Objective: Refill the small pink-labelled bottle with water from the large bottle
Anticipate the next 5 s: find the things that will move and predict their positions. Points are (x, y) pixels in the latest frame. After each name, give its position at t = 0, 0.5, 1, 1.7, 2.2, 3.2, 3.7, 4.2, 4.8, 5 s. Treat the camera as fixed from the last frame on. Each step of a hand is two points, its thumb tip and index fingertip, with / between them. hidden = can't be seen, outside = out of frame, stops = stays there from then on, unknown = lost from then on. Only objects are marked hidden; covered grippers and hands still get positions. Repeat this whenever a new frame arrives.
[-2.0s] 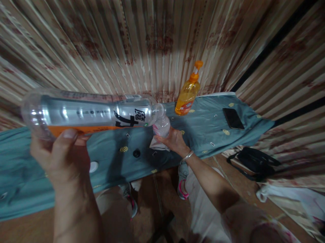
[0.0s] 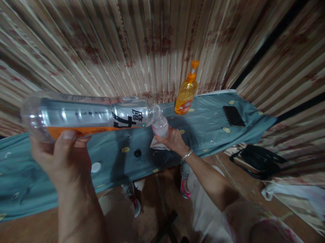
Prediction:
large clear bottle with silver and orange label: (91, 115) (91, 114) (91, 113) (91, 112) (92, 112) (95, 111) (98, 110) stops
left hand: (83, 135)/(58, 102) (83, 134)/(50, 101) (82, 137)/(63, 111) (81, 134)/(62, 113) (83, 134)/(64, 114) (84, 132)/(49, 108) (83, 129)/(53, 109) (83, 127)/(58, 108) (81, 124)/(65, 108) (81, 125)/(67, 110)

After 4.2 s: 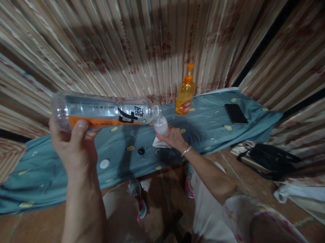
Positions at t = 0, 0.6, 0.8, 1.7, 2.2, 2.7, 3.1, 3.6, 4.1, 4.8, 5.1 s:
left hand: (95, 125)/(76, 111) (92, 122)/(80, 111) (92, 123)/(82, 112) (95, 126)/(73, 106) (93, 126)/(73, 106) (94, 126)/(75, 107) (100, 124)/(81, 105) (94, 126)/(76, 108) (89, 129)/(69, 107) (88, 127)/(70, 105) (89, 126)/(69, 104)

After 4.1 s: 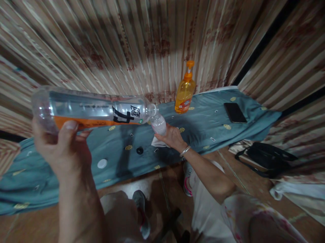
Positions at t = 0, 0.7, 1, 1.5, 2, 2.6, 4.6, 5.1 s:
large clear bottle with silver and orange label: (95, 110) (95, 108) (95, 107) (95, 107) (95, 108) (96, 107) (96, 103) (107, 118)
left hand: (82, 129)/(60, 106) (81, 127)/(61, 104) (82, 127)/(61, 103) (82, 127)/(60, 100) (80, 127)/(59, 104) (82, 126)/(59, 97) (84, 132)/(57, 84) unknown

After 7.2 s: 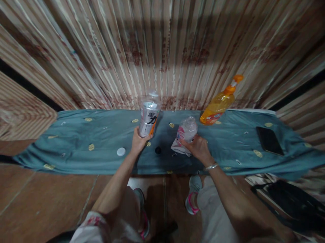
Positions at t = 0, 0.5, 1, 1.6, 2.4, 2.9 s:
small pink-labelled bottle: (187, 131) (187, 132) (187, 130) (185, 130) (178, 127) (173, 129)
white paper tissue: (180, 148) (180, 148) (180, 148) (180, 148) (188, 144) (185, 143)
right hand: (180, 141)/(189, 138) (179, 140)/(188, 137) (178, 140)/(188, 135) (182, 146)/(187, 135) (192, 140)/(193, 132) (187, 137)/(185, 135)

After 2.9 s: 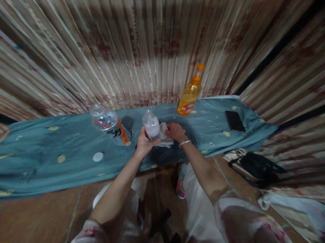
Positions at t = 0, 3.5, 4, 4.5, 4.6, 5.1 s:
small pink-labelled bottle: (151, 125) (149, 122) (143, 121) (138, 121) (138, 121) (135, 122)
left hand: (160, 139)/(150, 129) (161, 137)/(150, 127) (153, 134)/(141, 124) (148, 135)/(137, 124) (147, 135)/(135, 123) (146, 136)/(133, 123)
right hand: (167, 130)/(166, 128) (159, 132)/(159, 134) (162, 133)/(164, 134) (153, 141)/(150, 135) (146, 146)/(146, 139) (138, 152)/(136, 146)

